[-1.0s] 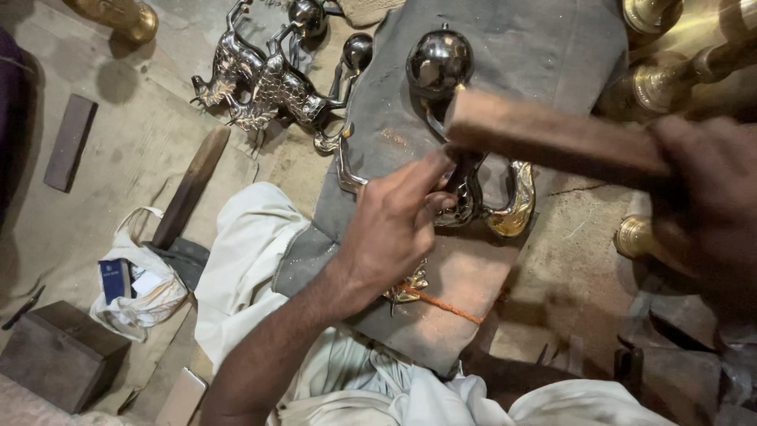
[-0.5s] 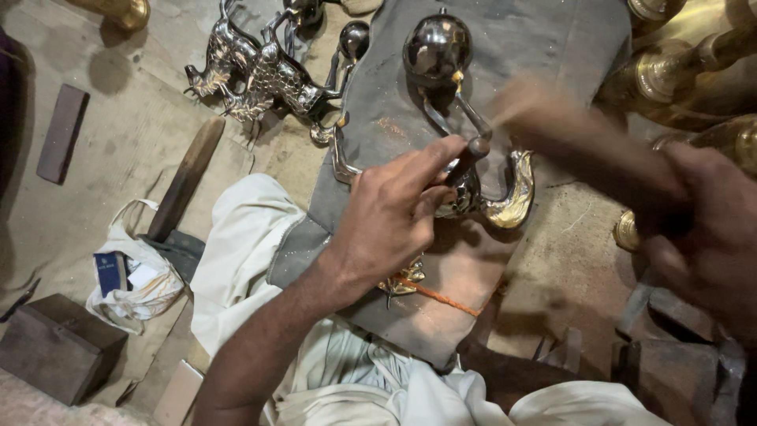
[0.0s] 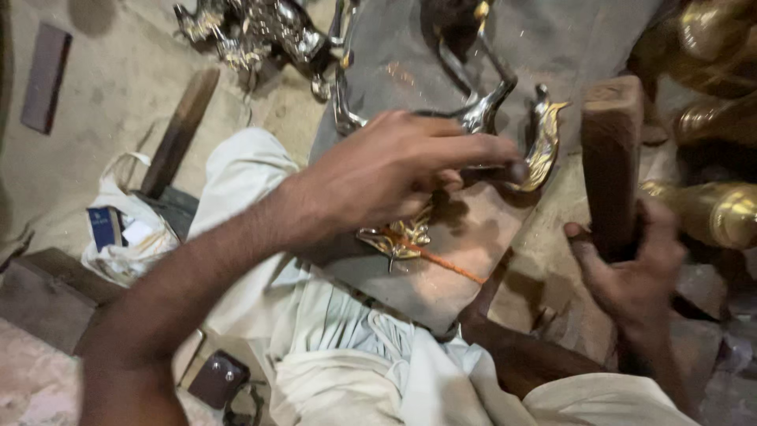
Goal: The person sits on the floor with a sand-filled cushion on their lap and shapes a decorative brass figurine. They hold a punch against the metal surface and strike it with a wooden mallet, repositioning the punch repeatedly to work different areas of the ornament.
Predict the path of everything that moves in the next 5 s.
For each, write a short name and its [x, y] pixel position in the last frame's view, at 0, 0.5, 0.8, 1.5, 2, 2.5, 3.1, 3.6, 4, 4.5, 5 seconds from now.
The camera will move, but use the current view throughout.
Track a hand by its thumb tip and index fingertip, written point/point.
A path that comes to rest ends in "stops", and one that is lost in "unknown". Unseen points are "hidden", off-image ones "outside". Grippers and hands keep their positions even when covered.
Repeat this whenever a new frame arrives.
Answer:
wooden mallet: [613, 166] [614, 278] [571, 244] [616, 286] [582, 261] [612, 297] [616, 290] [559, 247] [559, 223] [546, 226] [603, 268]
dark metal punch: [491, 173] [510, 213] [507, 211] [503, 211] [499, 210] [495, 210] [496, 210] [499, 210] [496, 212] [496, 208] [490, 210]
left hand: [464, 188]/[524, 151] [474, 202]/[512, 187] [475, 206]/[511, 191] [471, 215]/[503, 192] [469, 222]/[510, 200] [467, 216]/[473, 188] [463, 220]/[471, 189] [472, 196]/[483, 190] [470, 189]/[504, 197] [457, 185]/[502, 193] [453, 185]/[497, 187]
right hand: [571, 229]/[632, 198] [531, 253]/[590, 238] [533, 255]/[584, 246] [526, 258]/[589, 255] [518, 262]/[576, 247] [517, 265]/[571, 251] [527, 245]/[569, 241] [504, 248]/[554, 234] [522, 225]/[550, 227] [517, 216]/[536, 226] [519, 224]/[541, 229]

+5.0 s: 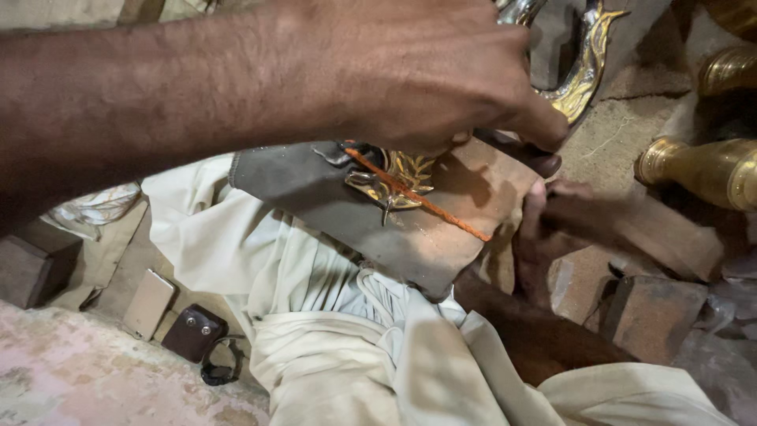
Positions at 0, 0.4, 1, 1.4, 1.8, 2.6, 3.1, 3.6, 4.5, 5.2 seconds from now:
wooden mallet: [627, 227] [587, 206] [630, 229] [652, 242] [664, 253] [581, 194] [589, 185] [639, 146] [680, 255] hidden
dark metal punch: [520, 151] [519, 150] [516, 153] [518, 154] [516, 153] [519, 151] [547, 127] [575, 68] [550, 137] [544, 132]
left hand: [476, 118]/[532, 123] [477, 135]/[519, 126] [488, 122]/[517, 131] [480, 128]/[522, 134] [481, 123]/[546, 147] [490, 128]/[543, 146] [527, 93]/[599, 122] [515, 79]/[610, 45] [489, 120]/[535, 95] [509, 115]/[534, 93]
right hand: [534, 176]/[559, 183] [533, 185]/[560, 191] [534, 177]/[549, 181] [547, 181]/[571, 186] [543, 177]/[568, 180] [525, 183]/[542, 195] [534, 169]/[561, 165] [547, 177]/[586, 174] [569, 223]/[642, 215] unknown

